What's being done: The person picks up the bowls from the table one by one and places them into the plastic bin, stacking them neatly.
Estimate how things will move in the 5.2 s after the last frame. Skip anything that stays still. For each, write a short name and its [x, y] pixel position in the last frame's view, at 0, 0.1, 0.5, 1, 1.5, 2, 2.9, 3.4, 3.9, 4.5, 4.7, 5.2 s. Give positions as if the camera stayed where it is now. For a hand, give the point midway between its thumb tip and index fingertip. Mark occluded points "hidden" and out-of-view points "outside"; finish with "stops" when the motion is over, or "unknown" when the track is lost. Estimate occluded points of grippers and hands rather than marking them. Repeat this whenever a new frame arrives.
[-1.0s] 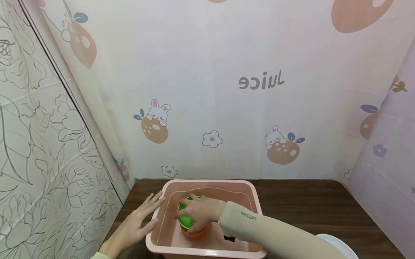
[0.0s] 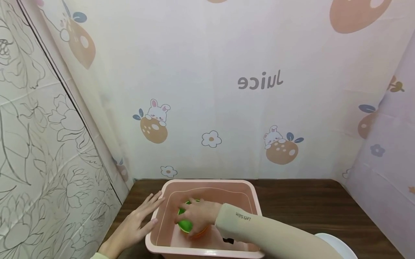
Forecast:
right hand: [186, 233] [187, 234] [187, 234] [188, 236] [189, 231] [188, 215] [214, 186] [232, 181] [254, 183] [278, 193] [284, 196] [295, 205]

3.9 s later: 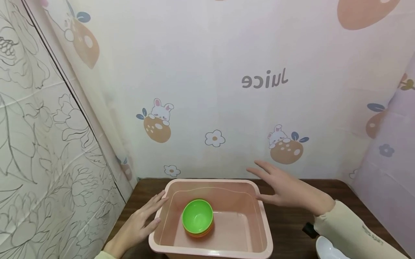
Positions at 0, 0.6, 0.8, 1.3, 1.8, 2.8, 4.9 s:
right hand: [258, 183] [282, 194] [289, 197] [300, 206] [305, 217] [300, 232] [320, 248]

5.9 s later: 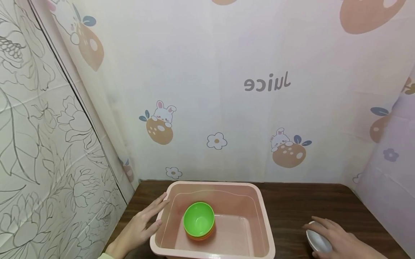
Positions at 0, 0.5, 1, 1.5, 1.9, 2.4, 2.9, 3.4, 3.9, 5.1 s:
white bowl: [324, 239] [316, 226] [308, 213] [302, 208] [298, 203] [289, 198] [284, 195] [275, 195] [270, 194] [248, 192]
right hand: [316, 242] [308, 230] [300, 218] [294, 212] [290, 207] [283, 203] [278, 201] [270, 201] [265, 200] [243, 200]

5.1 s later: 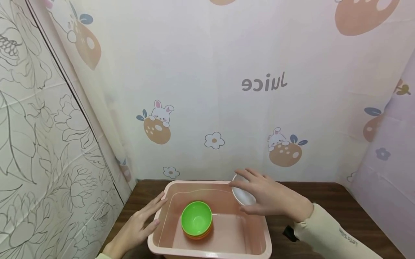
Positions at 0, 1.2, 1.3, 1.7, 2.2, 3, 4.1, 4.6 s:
white bowl: [246, 191] [212, 202] [210, 202] [204, 203] [201, 205] [199, 211] [196, 216] [196, 216]
right hand: [240, 199] [206, 212] [204, 213] [199, 215] [195, 217] [194, 223] [192, 233] [189, 232]

